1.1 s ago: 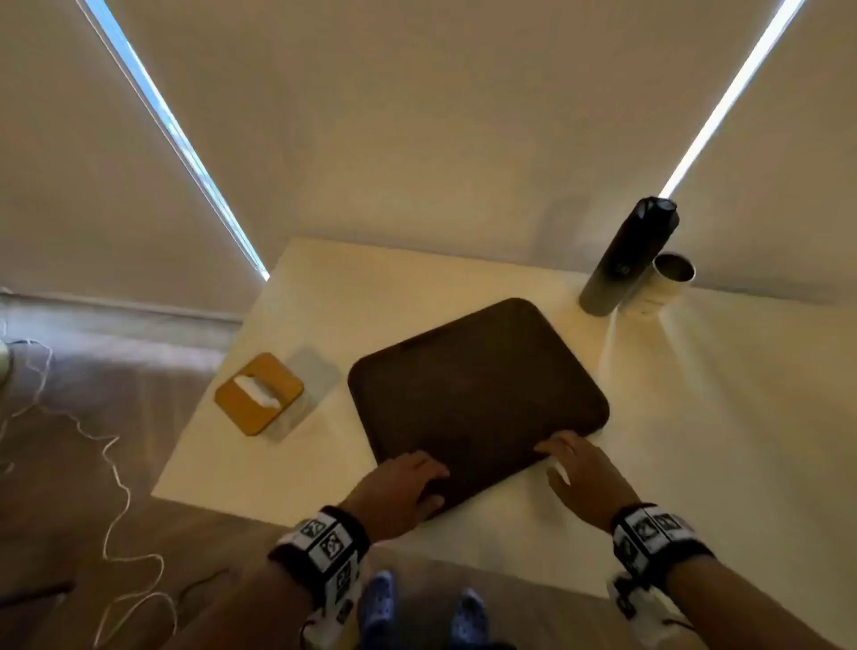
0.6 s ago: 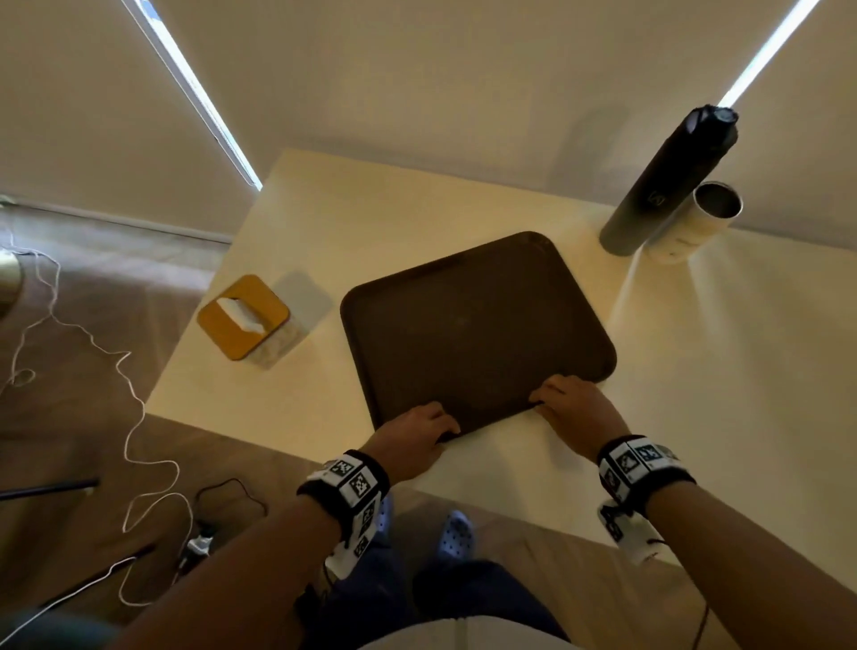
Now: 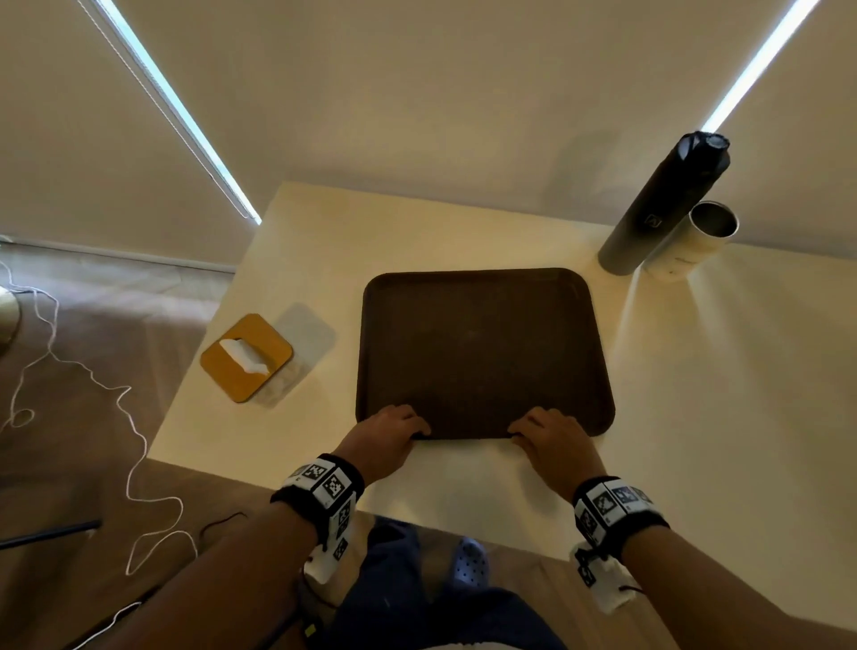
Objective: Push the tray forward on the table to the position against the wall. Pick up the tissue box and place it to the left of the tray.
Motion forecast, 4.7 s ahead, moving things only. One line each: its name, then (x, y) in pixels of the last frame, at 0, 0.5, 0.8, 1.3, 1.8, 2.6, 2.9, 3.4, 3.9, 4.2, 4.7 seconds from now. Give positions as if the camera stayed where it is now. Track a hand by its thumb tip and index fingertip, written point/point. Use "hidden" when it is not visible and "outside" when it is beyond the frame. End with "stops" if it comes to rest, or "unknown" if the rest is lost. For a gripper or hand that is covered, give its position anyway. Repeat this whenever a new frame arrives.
dark brown tray: (483, 352) (475, 291) (467, 279) stops
tissue box with orange lid: (246, 358) (246, 358) (246, 358) (246, 358) (246, 358) (266, 264) (288, 220) (294, 212) (286, 208) (296, 206) (303, 204)
left hand: (413, 434)/(428, 427) (390, 348)/(409, 344) (385, 336)/(402, 332) (396, 348)/(405, 323) (259, 394)/(204, 342) (264, 306)/(237, 243) (286, 259)/(262, 201) (293, 249)/(271, 190) (248, 203)/(273, 201) (259, 217)/(279, 207) (269, 220)/(283, 212)
right hand: (519, 441)/(515, 435) (489, 373)/(488, 368) (481, 358)/(481, 351) (466, 360)/(470, 343) (311, 389)/(322, 339) (285, 289)/(303, 249) (300, 244)/(323, 210) (305, 238)/(333, 203) (262, 245)/(313, 219) (291, 237)/(324, 206) (296, 232)/(330, 202)

